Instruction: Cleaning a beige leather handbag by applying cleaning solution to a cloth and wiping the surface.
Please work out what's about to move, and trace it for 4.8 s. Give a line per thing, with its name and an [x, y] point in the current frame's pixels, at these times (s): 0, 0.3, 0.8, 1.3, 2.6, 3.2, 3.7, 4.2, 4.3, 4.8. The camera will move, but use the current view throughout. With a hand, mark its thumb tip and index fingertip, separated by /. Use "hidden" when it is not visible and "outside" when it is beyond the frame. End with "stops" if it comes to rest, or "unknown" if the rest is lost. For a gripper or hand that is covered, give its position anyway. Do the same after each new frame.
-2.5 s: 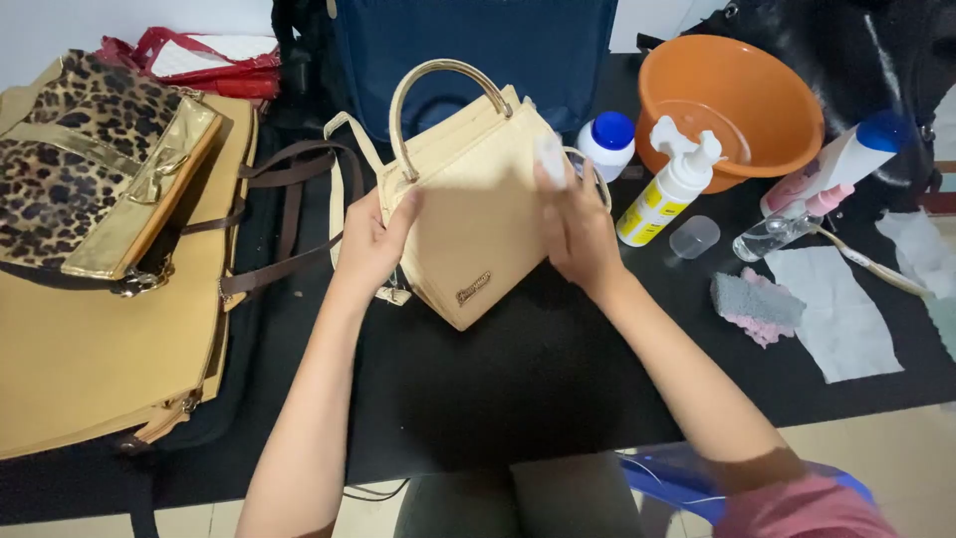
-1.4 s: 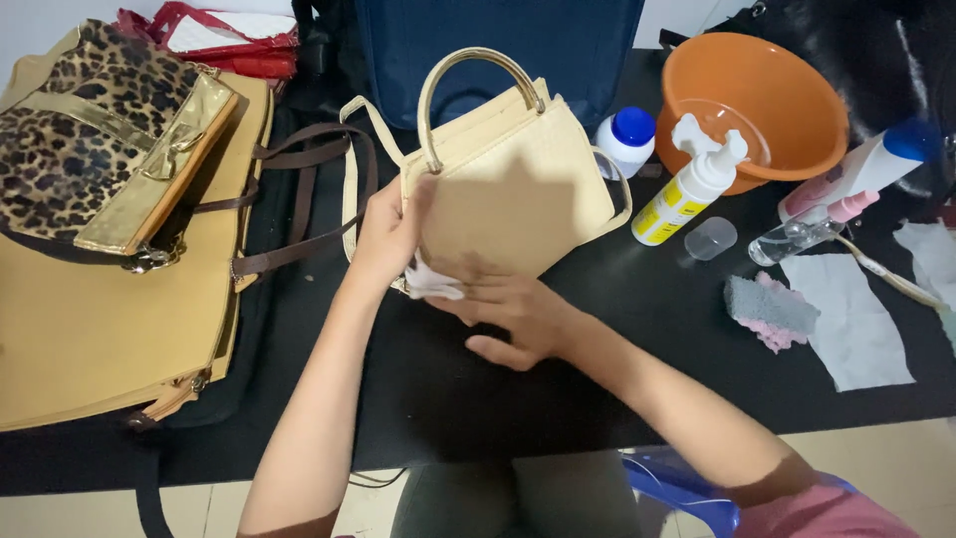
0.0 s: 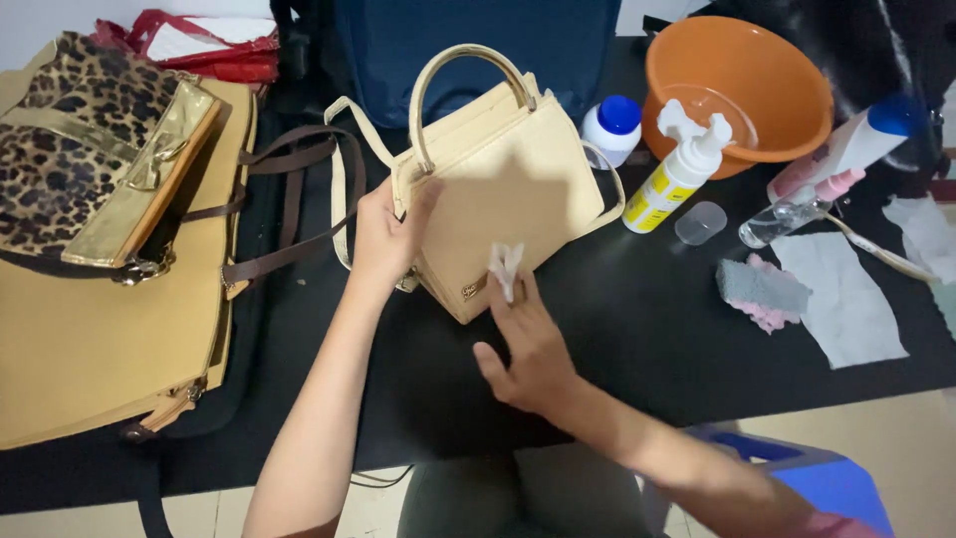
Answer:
white cleaning wipe: [506, 269] [472, 304] [591, 189] [483, 243] [537, 103] [434, 178] [454, 269] [558, 147] [528, 163] [585, 213]
left hand: [442, 179]/[442, 187] [437, 175]/[438, 185] [424, 168]/[434, 178] [423, 164]/[428, 175] [428, 178]/[439, 187] [386, 183]/[425, 207] [392, 177]/[428, 208] [403, 172]/[434, 195] [405, 174]/[439, 199] [443, 199]/[443, 203]
right hand: [474, 345]/[483, 278] [477, 387]/[461, 324] [576, 245]/[572, 197] [502, 317]/[467, 261] [523, 169]/[521, 114] [447, 265]/[415, 203] [495, 320]/[449, 293] [548, 214]/[535, 166] [514, 242]/[505, 181] [566, 273]/[564, 226]

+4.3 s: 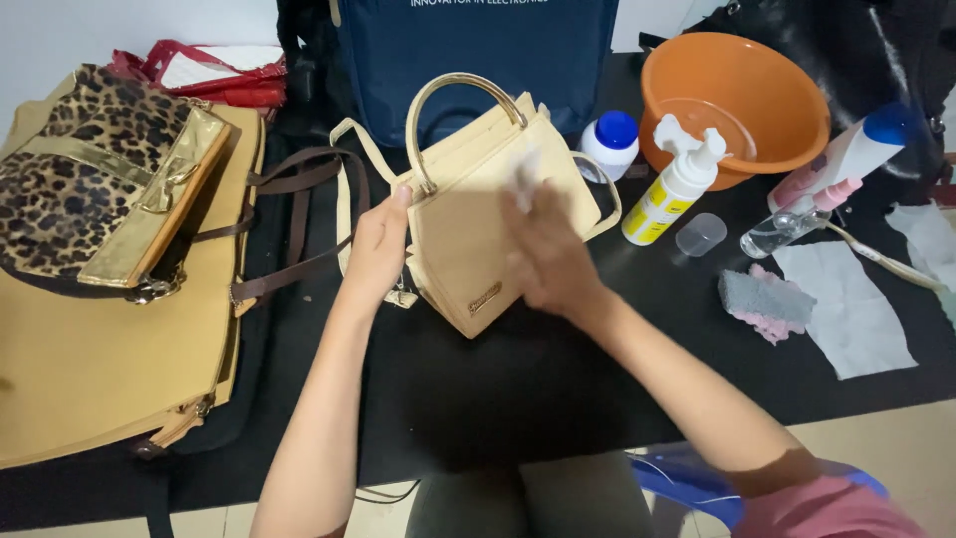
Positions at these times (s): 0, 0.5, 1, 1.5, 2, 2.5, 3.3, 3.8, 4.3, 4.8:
white cleaning wipe: [526, 176] [583, 224] [490, 303] [508, 294] [613, 206] [574, 214] [530, 170] [517, 188] [434, 281] [649, 293]
left hand: [406, 189]/[440, 212] [443, 212]/[444, 216] [434, 195]/[434, 182] [436, 196]/[438, 191] [435, 197]/[437, 189] [430, 187]/[433, 196] [426, 187]/[431, 194] [419, 183]/[427, 186] [412, 202]/[424, 206] [427, 194]/[429, 205]
right hand: [513, 253]/[503, 194] [565, 283]/[563, 236] [448, 399]/[469, 318] [441, 362]/[478, 304] [583, 240]/[586, 205] [526, 274]/[549, 220] [523, 227]/[506, 181] [523, 236]/[500, 200] [482, 323]/[435, 310] [679, 289]/[683, 256]

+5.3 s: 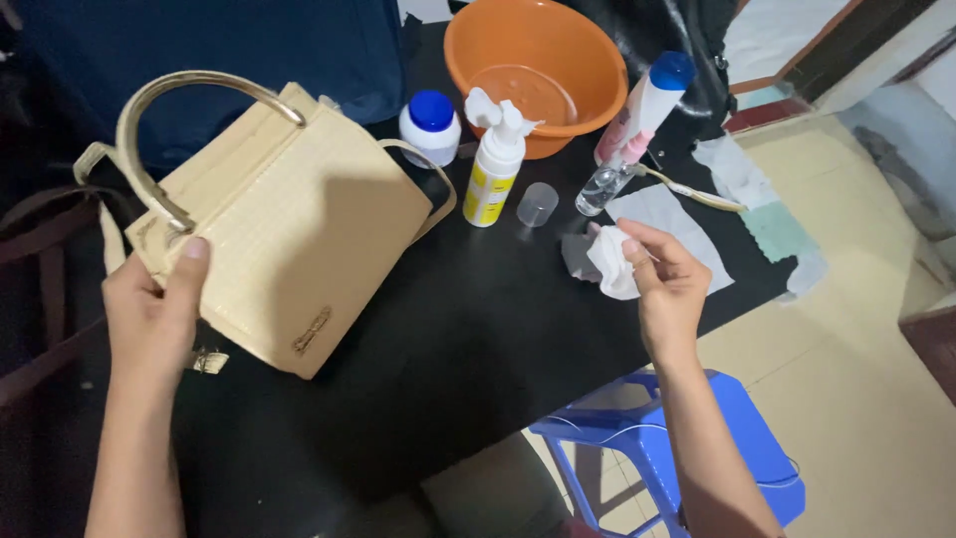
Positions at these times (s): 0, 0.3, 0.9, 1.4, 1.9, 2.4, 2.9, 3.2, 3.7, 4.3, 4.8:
beige leather handbag: [284, 232] [313, 239] [307, 246] stops
white cleaning wipe: [609, 259] [554, 273] [417, 316] [413, 350] [408, 337] [479, 344] [448, 383] [440, 356] [477, 366] [467, 322] [470, 343]
left hand: [196, 243]/[204, 260] [279, 286]/[239, 250] [215, 303]/[151, 247] [402, 373]/[400, 367] [359, 356]/[358, 363] [486, 407]/[436, 403] [430, 370]/[430, 375] [402, 357]/[408, 357] [475, 374]/[461, 346] [382, 307]/[401, 327] [397, 303]/[398, 315]
right hand: [629, 241]/[624, 226] [574, 254]/[583, 218] [443, 285]/[443, 258] [444, 319]/[434, 317] [465, 319]/[456, 333] [480, 316]/[481, 329] [475, 330]/[471, 351] [467, 340]/[462, 347] [514, 312]/[517, 296] [544, 296]/[529, 295] [529, 292]/[524, 303]

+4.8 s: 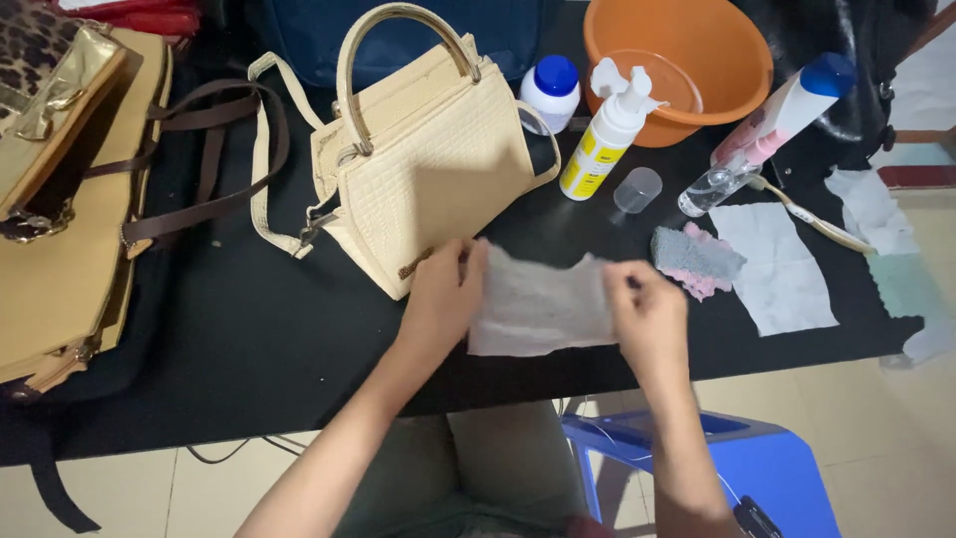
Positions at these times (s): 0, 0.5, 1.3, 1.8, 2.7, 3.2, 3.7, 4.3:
white cleaning wipe: [541, 303] [551, 316] [556, 318] [554, 312] [583, 332] [550, 346] [511, 361] [541, 345]
left hand: [485, 244]/[480, 260] [534, 338]/[546, 298] [498, 278]/[517, 250] [501, 283]/[499, 268] [566, 412]/[590, 344] [539, 406]/[538, 349] [477, 357]/[485, 339] [532, 369]/[523, 283]
right hand: [613, 270]/[603, 281] [559, 316]/[541, 281] [595, 260]/[592, 258] [606, 269]/[614, 267] [617, 317]/[613, 296] [573, 309]/[575, 302] [514, 349]/[511, 339] [549, 325]/[543, 314]

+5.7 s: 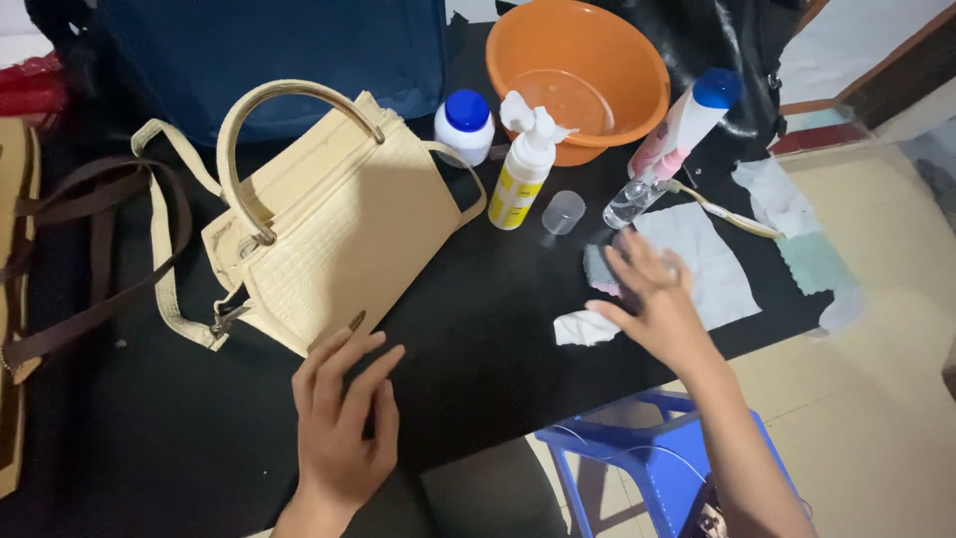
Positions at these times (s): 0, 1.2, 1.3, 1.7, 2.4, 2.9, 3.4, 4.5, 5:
gray cloth: [600, 266] [494, 336] [485, 331] [491, 333] [304, 254] [307, 232] [329, 215] [292, 238] [341, 202]
left hand: [380, 379]/[400, 354] [481, 334]/[488, 332] [474, 336]/[481, 332] [452, 335]/[429, 284] [253, 202]/[280, 198] [237, 199]/[276, 207] [228, 193]/[257, 180] [227, 204]/[257, 186] [244, 212]/[266, 188]
right hand: [592, 309]/[605, 248] [535, 343]/[501, 289] [558, 314]/[504, 296] [523, 302]/[471, 290] [234, 338]/[233, 257] [247, 322]/[249, 230] [275, 296]/[281, 213] [253, 341]/[238, 251] [297, 296]/[290, 206]

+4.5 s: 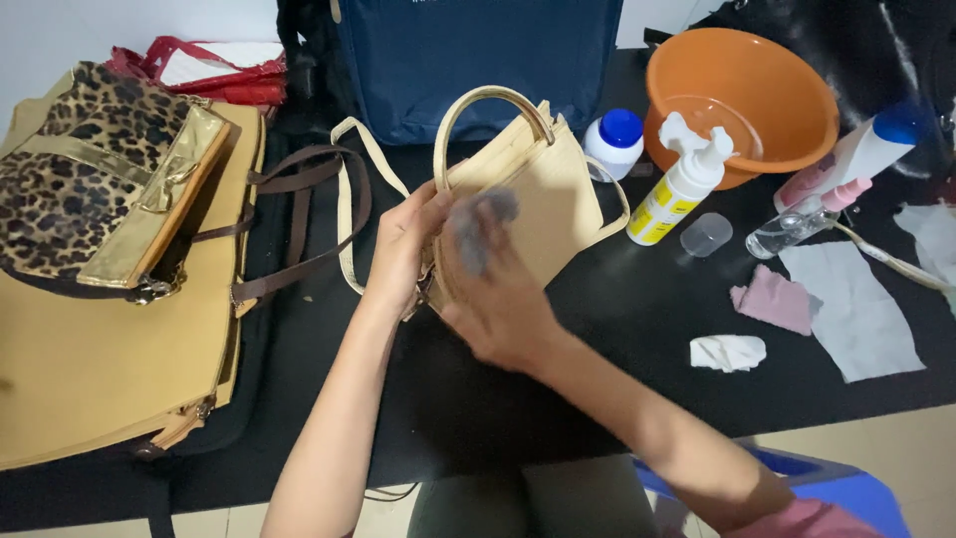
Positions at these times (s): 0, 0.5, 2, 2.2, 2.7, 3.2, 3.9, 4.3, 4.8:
gray cloth: [481, 224] [525, 198] [576, 175] [556, 223] [506, 275] [474, 306] [514, 241] [479, 301] [484, 288]
left hand: [450, 187]/[466, 176] [454, 197]/[467, 179] [481, 230]/[483, 163] [479, 215]/[485, 163] [467, 206]/[477, 163] [462, 202]/[472, 161] [464, 204]/[471, 160] [458, 205]/[472, 163] [451, 203]/[471, 159]
right hand: [440, 310]/[441, 229] [480, 276]/[485, 196] [530, 227]/[556, 155] [517, 286]/[534, 215] [495, 360]/[481, 287] [463, 400]/[435, 326] [493, 317]/[483, 263] [469, 381]/[456, 319] [474, 372]/[460, 306]

